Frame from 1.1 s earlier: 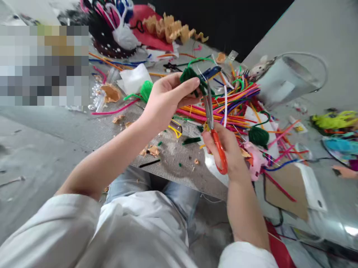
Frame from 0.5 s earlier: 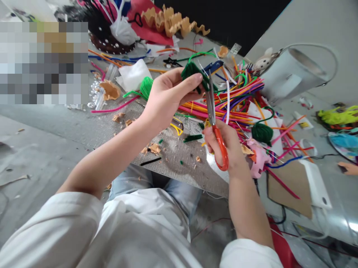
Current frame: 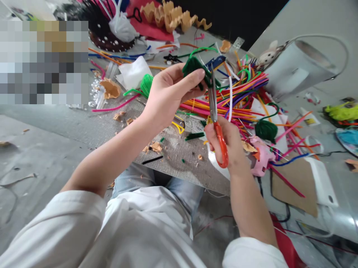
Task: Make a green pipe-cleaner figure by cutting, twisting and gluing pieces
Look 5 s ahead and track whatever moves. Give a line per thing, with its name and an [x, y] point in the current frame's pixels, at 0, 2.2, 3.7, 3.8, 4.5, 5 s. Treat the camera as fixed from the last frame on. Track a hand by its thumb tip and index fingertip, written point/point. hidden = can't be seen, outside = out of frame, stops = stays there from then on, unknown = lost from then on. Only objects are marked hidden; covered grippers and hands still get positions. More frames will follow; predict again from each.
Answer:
orange and yellow scissors: [215, 118] [212, 118] [212, 119] [212, 118] [211, 119] [235, 111]
right hand: [202, 124]/[212, 135] [201, 125]/[206, 134] [203, 125]/[202, 133] [203, 125]/[203, 133] [199, 127]/[206, 135] unknown

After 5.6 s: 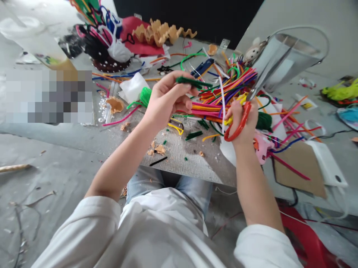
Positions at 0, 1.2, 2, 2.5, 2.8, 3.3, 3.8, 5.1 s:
orange and yellow scissors: [250, 96] [277, 104] [214, 163] [212, 170] [209, 175] [207, 182] [204, 185] [200, 179]
dark green pipe-cleaner leaf: [190, 83] [216, 127] [216, 139] [212, 148] [211, 155] [209, 160] [206, 158] [205, 160]
left hand: [192, 77]/[189, 81] [225, 121]/[221, 121] [223, 138]/[210, 138] [219, 146]/[205, 148] [218, 155]/[205, 156] [219, 163]/[201, 162] [214, 159]/[197, 160] [215, 162]/[196, 161]
right hand: [234, 100]/[237, 107] [228, 116]/[234, 111] [203, 173]/[195, 169] [200, 188]/[191, 181] [196, 190]/[190, 184] [195, 200]/[187, 191] [190, 202]/[186, 196] [178, 196]/[182, 193]

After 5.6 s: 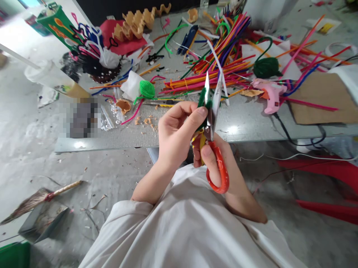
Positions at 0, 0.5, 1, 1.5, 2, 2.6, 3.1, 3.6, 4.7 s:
orange and yellow scissors: [208, 132] [208, 131] [206, 132] [205, 131] [206, 130] [296, 88] [324, 71] [263, 89] [220, 144]
dark green pipe-cleaner leaf: [204, 109] [202, 109] [200, 110] [200, 109] [200, 110] [205, 122] [200, 118] [197, 124] [194, 111]
left hand: [207, 106]/[198, 116] [206, 107]/[197, 116] [202, 108]/[195, 117] [203, 108]/[195, 117] [204, 108]/[195, 117] [213, 113]/[202, 117] [204, 116]/[195, 120] [207, 127]/[200, 128] [213, 115]/[208, 117]
right hand: [196, 148]/[197, 150] [194, 151]/[191, 148] [194, 146]/[195, 151] [194, 148]/[195, 153] [195, 145]/[199, 155] [221, 118]/[234, 112] [239, 92]/[255, 93] [203, 124]/[220, 117] [210, 161]/[207, 156]

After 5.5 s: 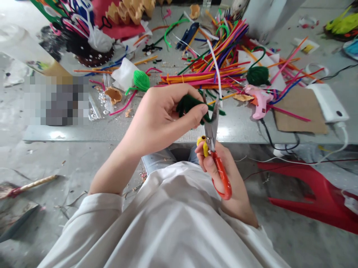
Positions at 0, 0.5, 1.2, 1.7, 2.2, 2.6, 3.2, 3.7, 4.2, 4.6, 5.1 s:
orange and yellow scissors: [211, 143] [210, 142] [208, 143] [207, 142] [206, 143] [206, 142] [205, 142] [205, 142] [205, 141] stops

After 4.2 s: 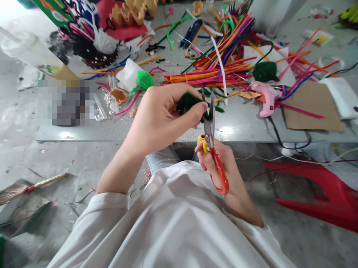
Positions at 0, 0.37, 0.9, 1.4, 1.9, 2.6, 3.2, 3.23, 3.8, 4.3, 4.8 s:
orange and yellow scissors: [210, 140] [208, 139] [207, 139] [221, 146] [297, 127] [216, 157] [218, 153] [217, 153] [212, 151] stops
dark green pipe-cleaner leaf: [191, 104] [190, 104] [190, 105] [183, 122] [204, 137] [204, 126] [208, 133] [208, 133] [207, 133] stops
left hand: [207, 110]/[204, 113] [207, 108]/[205, 112] [211, 112]/[204, 113] [209, 119]/[195, 122] [218, 146]/[208, 136] [209, 134]/[200, 123] [215, 139]/[208, 134] [215, 139]/[208, 134] [214, 139]/[206, 144] stops
right hand: [201, 152]/[197, 153] [201, 154]/[193, 151] [195, 154]/[194, 151] [205, 156]/[204, 154] [212, 142]/[227, 129] [203, 177]/[203, 174] [204, 166]/[201, 162] [204, 165]/[201, 163] [198, 164]/[200, 162] stops

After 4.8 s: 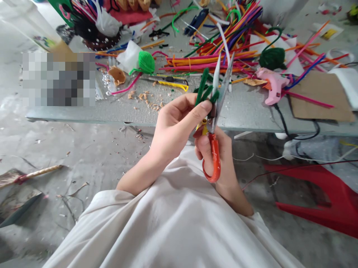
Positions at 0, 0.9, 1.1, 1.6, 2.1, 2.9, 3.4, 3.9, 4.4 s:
orange and yellow scissors: [211, 124] [211, 123] [211, 123] [211, 123] [210, 123] [250, 107] [294, 69] hidden hidden
dark green pipe-cleaner leaf: [206, 94] [206, 93] [206, 93] [206, 94] [204, 93] [202, 97] [204, 99] [201, 97] [197, 84]
left hand: [216, 101]/[205, 114] [216, 102]/[208, 115] [215, 101]/[208, 114] [210, 102]/[208, 114] [210, 102]/[208, 114] [208, 101]/[204, 108] [210, 100]/[204, 104] [211, 95]/[209, 107] [215, 77]/[209, 87]
right hand: [198, 135]/[197, 143] [197, 136]/[197, 145] [199, 135]/[195, 142] [197, 136]/[195, 141] [197, 136]/[197, 143] [223, 118]/[215, 126] [215, 99]/[232, 100] unknown

